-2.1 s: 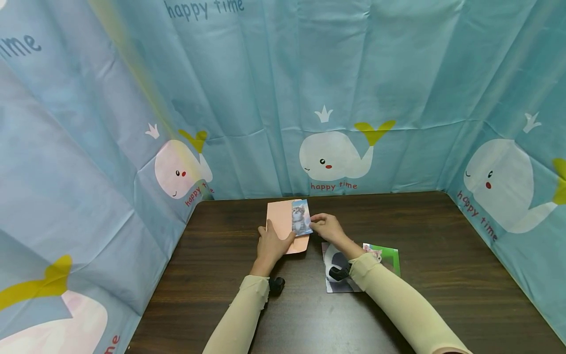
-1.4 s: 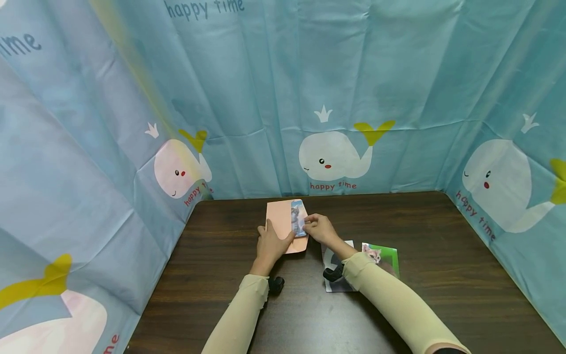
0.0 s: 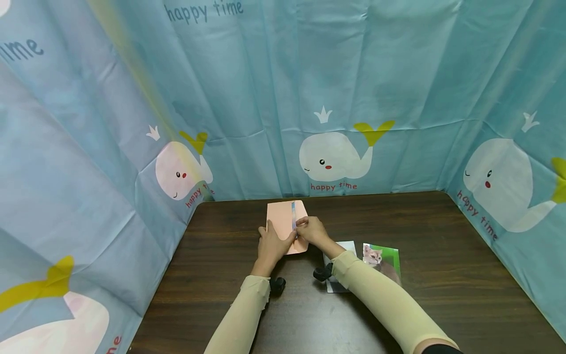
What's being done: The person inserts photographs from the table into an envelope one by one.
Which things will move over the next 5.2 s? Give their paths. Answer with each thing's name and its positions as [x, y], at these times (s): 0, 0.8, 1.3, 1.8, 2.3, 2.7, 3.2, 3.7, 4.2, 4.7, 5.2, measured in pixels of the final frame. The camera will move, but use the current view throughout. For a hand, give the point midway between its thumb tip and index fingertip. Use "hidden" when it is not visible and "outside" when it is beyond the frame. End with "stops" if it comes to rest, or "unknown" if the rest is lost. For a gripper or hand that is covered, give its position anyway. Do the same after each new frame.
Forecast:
green cat photograph: [382, 264] [382, 264] [382, 264] [382, 264] [382, 264] [379, 267] [376, 266] [376, 266] [373, 255] [351, 232] [329, 223]
right hand: [290, 229] [308, 230] [331, 240] [360, 255] [385, 270] [386, 275] [385, 274] [387, 272] [387, 255] [365, 235] [342, 226]

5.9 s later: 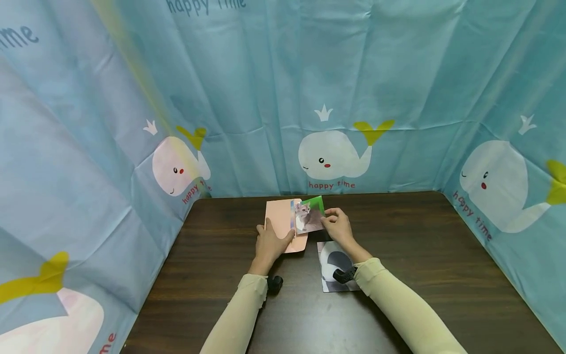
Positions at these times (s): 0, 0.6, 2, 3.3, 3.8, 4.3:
green cat photograph: [309, 215] [301, 215] [294, 214] stops
right hand: [318, 217] [306, 217] [290, 221] [300, 226] [321, 239] [343, 258]

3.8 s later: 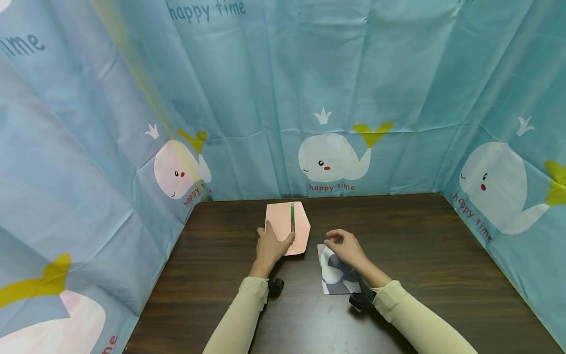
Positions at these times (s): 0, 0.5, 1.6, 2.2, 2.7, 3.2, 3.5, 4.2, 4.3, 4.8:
gray and white photograph: [337, 268] [337, 268] [335, 268] [334, 268] [334, 268] [336, 261] [339, 247] [326, 224] [324, 223] [315, 220]
right hand: [321, 241] [343, 259] [340, 274] [339, 279] [343, 274] [345, 261] [347, 247] [336, 227] [333, 226] [323, 223]

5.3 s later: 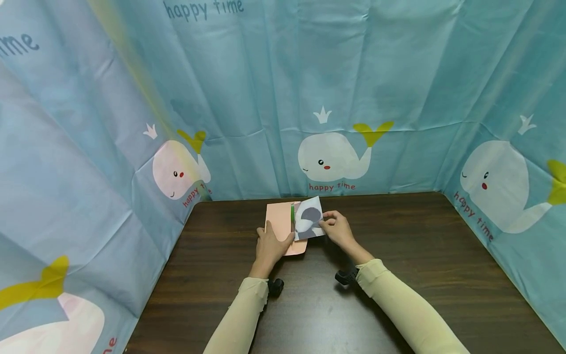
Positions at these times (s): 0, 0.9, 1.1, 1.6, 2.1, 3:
gray and white photograph: [308, 218] [303, 220] [303, 220] [300, 221] [298, 221] [294, 221]
right hand: [316, 221] [309, 221] [310, 222] [303, 223] [298, 223] [291, 223]

